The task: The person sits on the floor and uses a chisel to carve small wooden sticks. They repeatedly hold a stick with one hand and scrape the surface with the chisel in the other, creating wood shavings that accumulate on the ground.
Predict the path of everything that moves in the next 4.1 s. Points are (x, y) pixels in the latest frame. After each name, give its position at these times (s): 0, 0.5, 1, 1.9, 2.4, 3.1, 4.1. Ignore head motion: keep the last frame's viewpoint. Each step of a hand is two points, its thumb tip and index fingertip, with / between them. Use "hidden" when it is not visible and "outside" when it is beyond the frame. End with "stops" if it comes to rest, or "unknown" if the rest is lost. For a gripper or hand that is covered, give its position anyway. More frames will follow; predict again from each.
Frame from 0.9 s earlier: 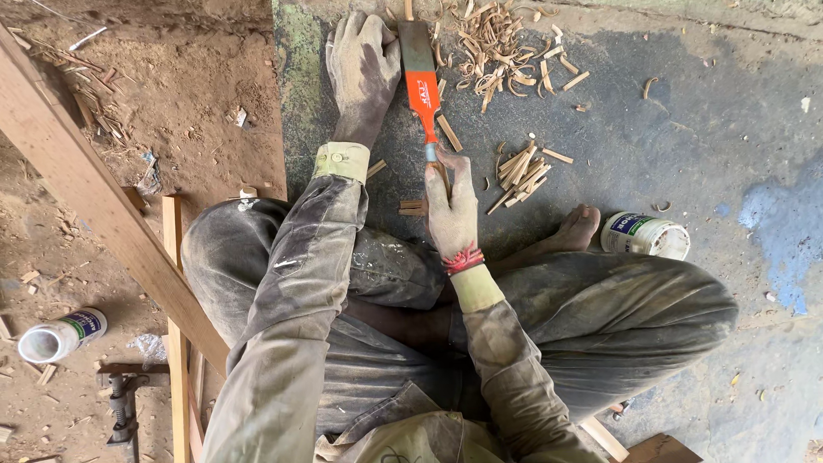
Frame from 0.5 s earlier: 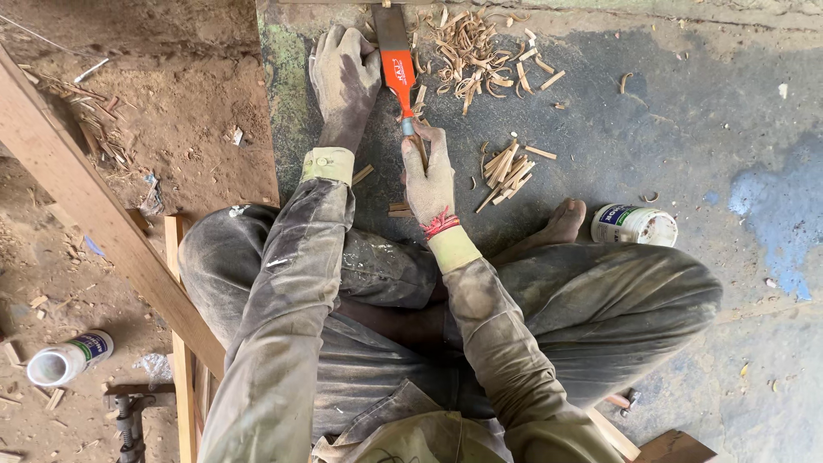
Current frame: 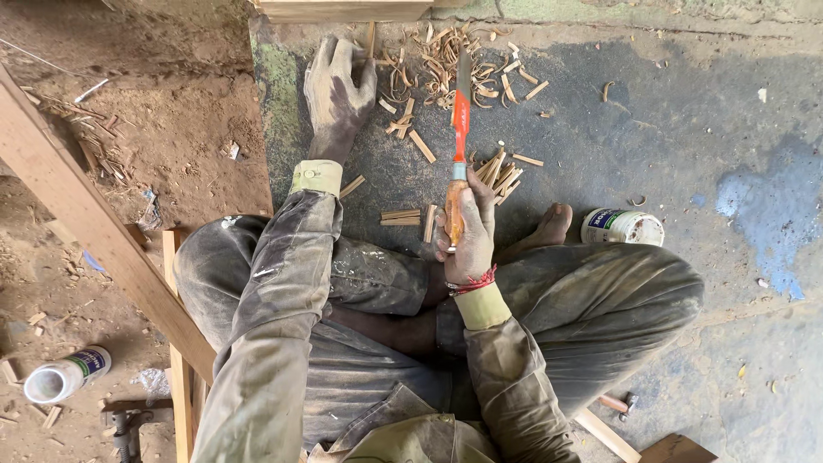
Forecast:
chisel with orange blade and wooden handle: (460, 144) (431, 146) (405, 147) (392, 107) (404, 142) (387, 102) (417, 144)
left hand: (372, 61)/(364, 54) (373, 71)/(361, 69) (363, 73)/(352, 73) (368, 65)/(349, 75) (363, 67)/(347, 73) (362, 61)/(348, 67) (372, 70)/(360, 68)
right hand: (469, 193)/(466, 173) (441, 197)/(440, 177) (415, 194)/(415, 174) (401, 147)/(401, 129) (416, 187)/(414, 171) (394, 146)/(398, 130) (431, 192)/(429, 173)

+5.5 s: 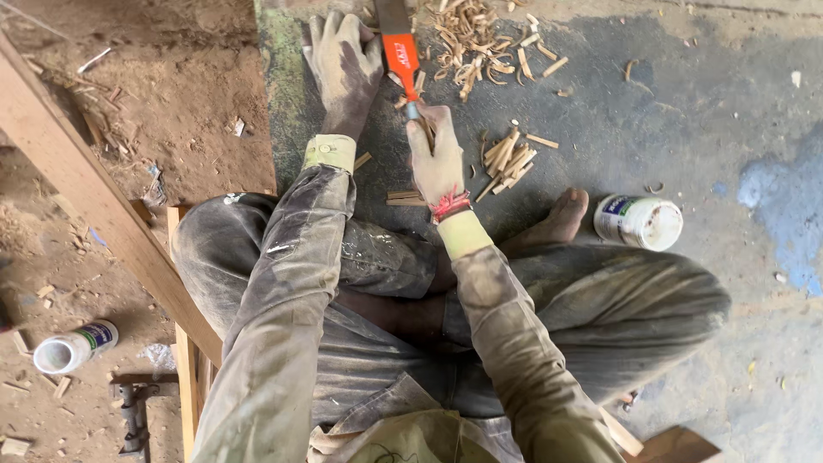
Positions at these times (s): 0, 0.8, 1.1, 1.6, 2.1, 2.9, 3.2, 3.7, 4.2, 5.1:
chisel with orange blade and wooden handle: (408, 85) (556, 141) (556, 152) (548, 153) (506, 148) (476, 153) (480, 152) (461, 157) (480, 147) (411, 131)
small thin wooden stick: (361, 161) hidden hidden (389, 162) (397, 143) (386, 85) (380, 56) (389, 35) (374, 21) (371, 16)
left hand: (369, 31)/(357, 34) (436, 45)/(423, 50) (446, 123)/(436, 117) (369, 154)/(361, 149) (395, 140)/(386, 128) (381, 116)/(373, 104) (374, 63)/(367, 57) (396, 36)/(385, 26) (385, 45)/(375, 13) (378, 40)/(355, 18)
right hand: (409, 125)/(416, 109) (556, 194)/(554, 169) (556, 198)/(556, 173) (532, 203)/(529, 197) (517, 195)/(511, 186) (494, 205)/(493, 198) (494, 208)/(493, 206) (477, 213)/(479, 210) (464, 216)/(495, 180) (428, 179)/(428, 156)

